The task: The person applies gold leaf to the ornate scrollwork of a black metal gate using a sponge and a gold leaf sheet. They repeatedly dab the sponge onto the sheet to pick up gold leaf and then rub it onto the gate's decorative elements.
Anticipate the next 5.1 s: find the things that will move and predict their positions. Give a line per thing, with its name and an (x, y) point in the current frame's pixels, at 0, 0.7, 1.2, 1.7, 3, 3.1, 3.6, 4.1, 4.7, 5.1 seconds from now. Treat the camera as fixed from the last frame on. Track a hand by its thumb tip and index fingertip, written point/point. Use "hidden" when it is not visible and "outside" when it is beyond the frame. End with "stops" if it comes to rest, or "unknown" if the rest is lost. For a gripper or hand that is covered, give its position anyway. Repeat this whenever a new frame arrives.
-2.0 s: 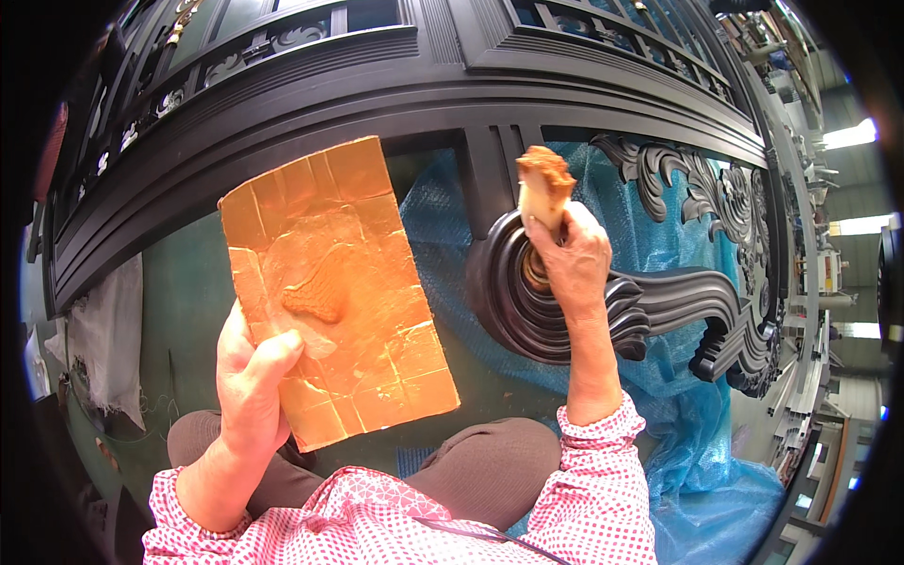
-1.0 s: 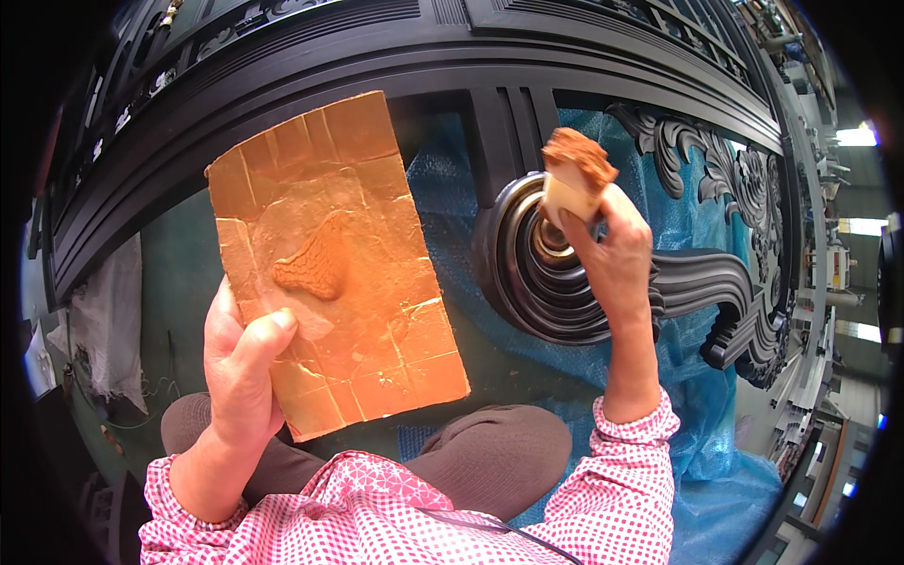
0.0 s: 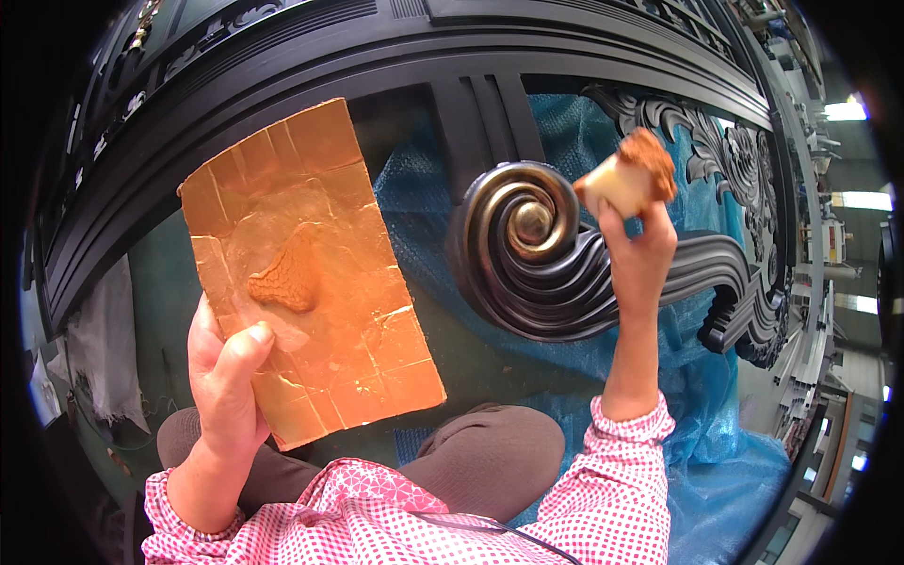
gold-coated cardboard sheet: (311, 274) (383, 261) (496, 283) (481, 283) (375, 241) (375, 241) (379, 241) (375, 241) (354, 239) (346, 240)
gold-stained sponge: (627, 177) (575, 226) (601, 259) (577, 266) (625, 243) (614, 249) (617, 207) (623, 186) (616, 179) (566, 134)
left hand: (257, 326)/(264, 265) (342, 301)/(340, 244) (466, 312)/(470, 255) (449, 310)/(453, 253) (338, 267)/(336, 233) (338, 267)/(336, 233) (342, 271)/(339, 232) (341, 272)/(339, 231) (321, 269)/(318, 233) (313, 272)/(310, 233)
right hand: (601, 205)/(619, 184) (561, 252)/(579, 236) (554, 290)/(581, 253) (549, 288)/(566, 259) (603, 249)/(614, 224) (594, 254)/(605, 230) (600, 217)/(612, 197) (592, 211)/(605, 193) (592, 204)/(604, 187) (542, 173)/(561, 169)

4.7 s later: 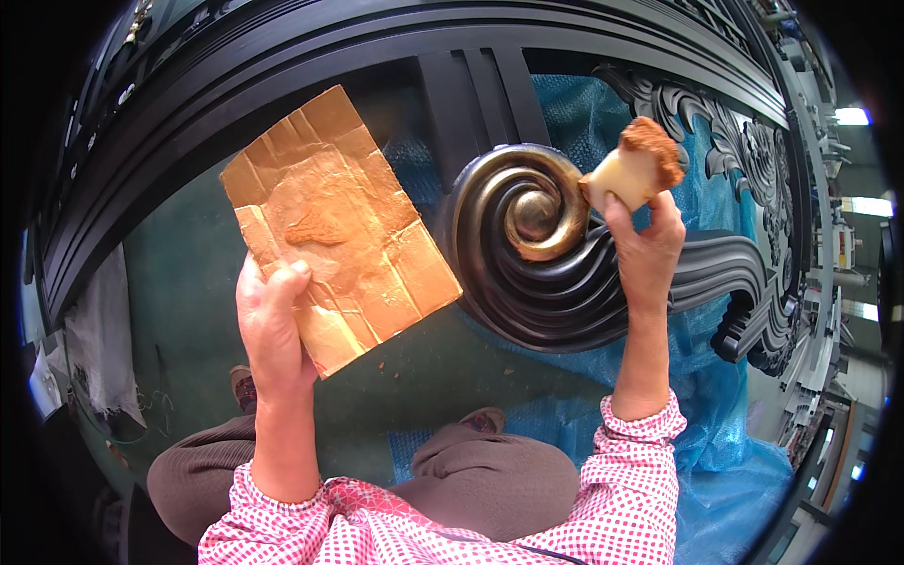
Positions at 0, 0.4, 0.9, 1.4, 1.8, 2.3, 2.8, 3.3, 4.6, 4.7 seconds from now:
gold-coated cardboard sheet: (336, 230) (327, 231) (318, 232) (310, 232) (299, 231) (287, 230) (268, 231) (273, 235) (299, 236) (301, 235)
gold-stained sponge: (633, 167) (577, 114) (613, 114) (584, 108) (552, 118) (561, 110) (529, 151) (551, 233) (538, 134) (529, 141)
left hand: (298, 264)/(299, 224) (290, 267)/(289, 224) (279, 267)/(281, 227) (273, 268)/(277, 229) (263, 268)/(266, 229) (250, 266)/(254, 230) (233, 263)/(238, 230) (238, 264)/(242, 234) (257, 265)/(263, 229) (258, 264)/(263, 229)
right hand: (605, 194)/(619, 176) (549, 157)/(571, 153) (583, 146)/(604, 151) (558, 147)/(587, 148) (520, 167)/(545, 158) (529, 156)/(550, 141) (511, 204)/(524, 172) (532, 264)/(543, 233) (534, 196)/(554, 176) (525, 205)/(543, 184)

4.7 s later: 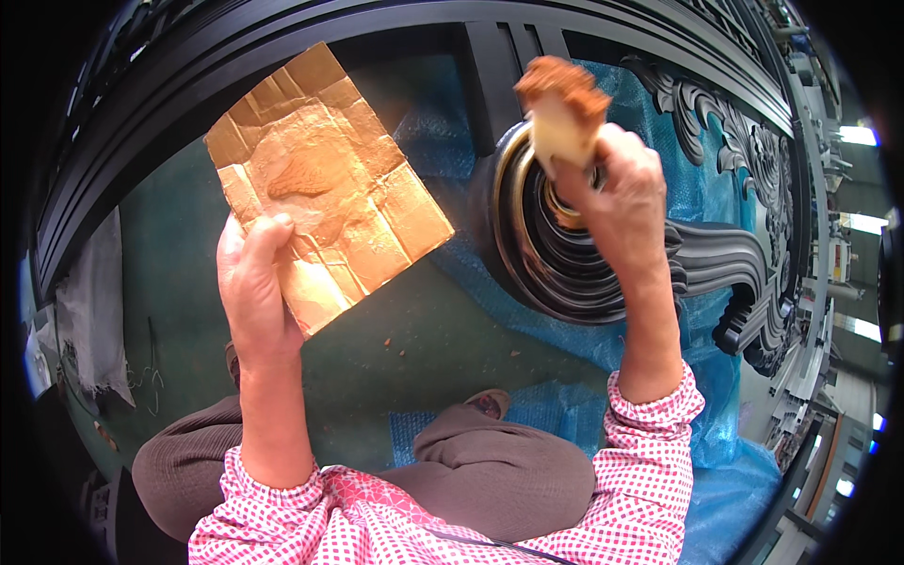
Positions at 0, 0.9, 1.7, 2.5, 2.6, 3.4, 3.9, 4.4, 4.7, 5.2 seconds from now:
gold-stained sponge: (562, 114) (508, 145) (559, 175) (602, 119) (588, 124) (661, 123) (631, 167) (615, 122) (603, 117) (557, 101)
right hand: (555, 175)/(573, 156) (539, 191)/(556, 175) (560, 225)/(579, 205) (598, 160)/(622, 144) (598, 175)/(617, 159) (628, 155)/(650, 147) (606, 206)/(628, 181) (585, 159)/(617, 155) (574, 155)/(606, 158) (572, 142)/(599, 136)

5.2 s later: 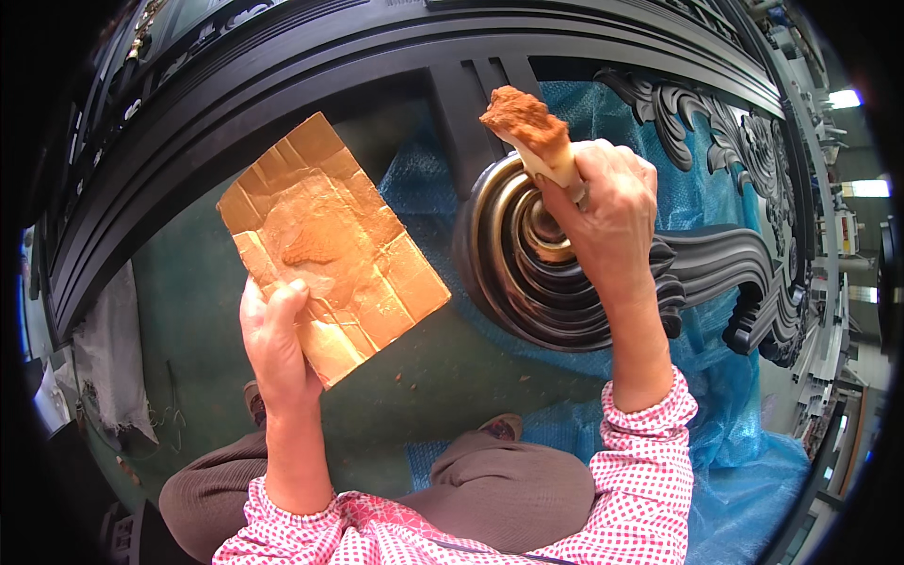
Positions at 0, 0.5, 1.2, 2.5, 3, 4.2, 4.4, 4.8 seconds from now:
gold-coated cardboard sheet: (329, 249) (324, 244) (294, 192) (313, 188) (363, 213) (434, 275) (422, 268) (404, 254)
gold-stained sponge: (533, 137) (567, 134) (594, 158) (538, 329) (610, 355) (495, 353) (581, 347) (669, 265)
left hand: (295, 286)/(291, 242) (289, 280)/(287, 237) (246, 230)/(261, 185) (272, 209)/(291, 175) (320, 227)/(339, 191) (395, 292)/(418, 244) (381, 286)/(401, 238) (355, 274)/(373, 228)
right hand: (552, 176)/(577, 167) (555, 166)/(587, 163) (576, 192)/(601, 191) (539, 347)/(561, 329) (581, 360)/(605, 348) (489, 353)/(511, 330) (559, 353)/(590, 333) (642, 274)/(659, 261)

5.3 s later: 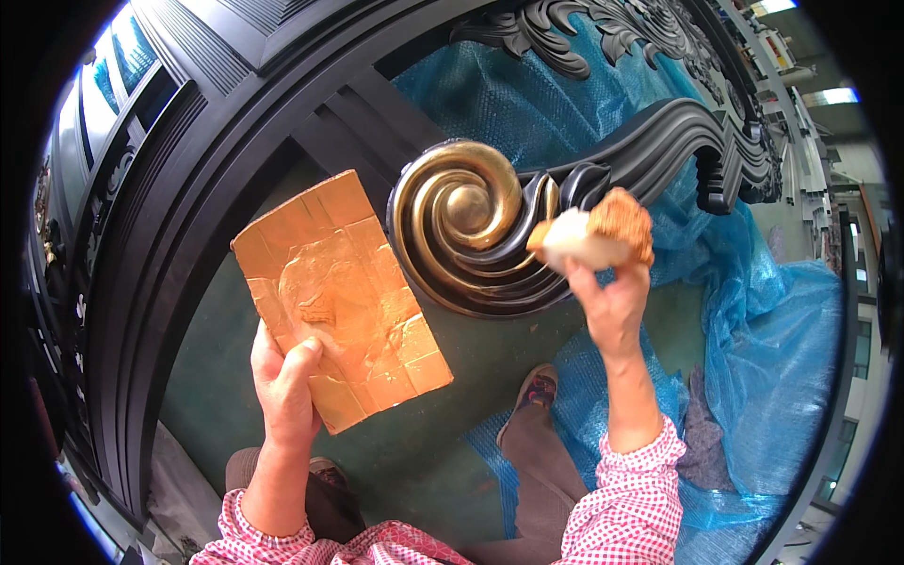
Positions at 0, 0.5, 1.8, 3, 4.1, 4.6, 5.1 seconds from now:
gold-coated cardboard sheet: (340, 301) (334, 302) (310, 310) (308, 311) (307, 338) (316, 353) (319, 349)
gold-stained sponge: (593, 236) (504, 213) (544, 208) (487, 174) (506, 172) (527, 127) (496, 114)
left hand: (312, 347)/(306, 296) (305, 347)/(300, 296) (284, 353)/(280, 302) (279, 360)/(271, 312) (297, 378)/(278, 343) (309, 392)/(290, 362) (314, 391)/(290, 359)
right hand: (561, 265)/(577, 227) (524, 246)/(545, 231) (530, 241)/(540, 212) (493, 200)/(511, 176) (500, 210)/(503, 175) (510, 169)/(515, 138) (507, 158)/(510, 122)

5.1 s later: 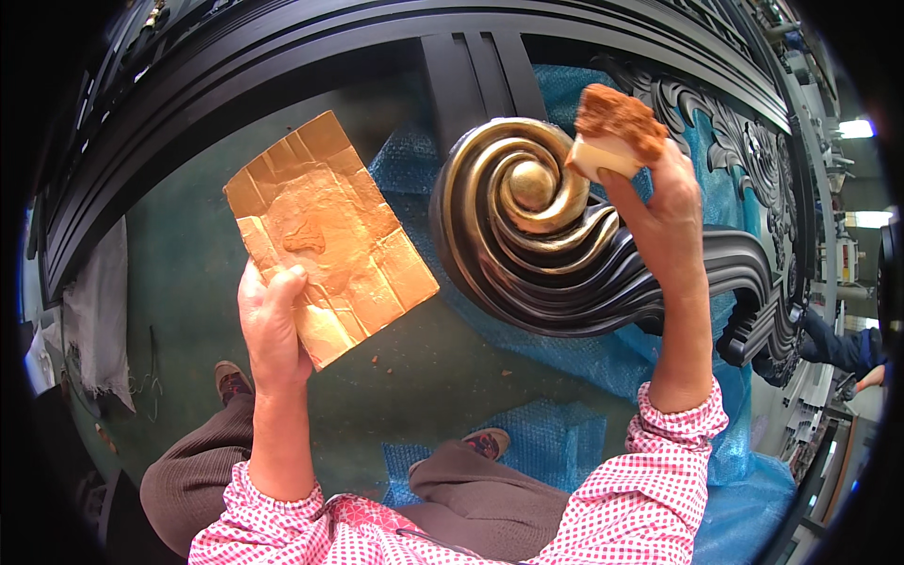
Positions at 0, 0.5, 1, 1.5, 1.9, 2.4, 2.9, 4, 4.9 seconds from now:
gold-stained sponge: (613, 134) (586, 116) (557, 134) (552, 112) (584, 156) (587, 154) (471, 131) (501, 135) (463, 168)
left hand: (295, 270)/(294, 231) (298, 268)/(300, 230) (298, 269)/(297, 232) (293, 266)/(295, 232) (291, 270)/(293, 235) (288, 268)/(290, 234) (285, 264)/(288, 234) (284, 263)/(289, 233) (277, 271)/(278, 234)
right hand: (602, 175)/(620, 147) (586, 157)/(601, 129) (566, 163)/(584, 143) (546, 159)/(568, 142) (560, 203)/(583, 186) (561, 197)/(579, 162) (501, 176)/(516, 152) (523, 177)/(548, 155) (501, 210)/(520, 189)

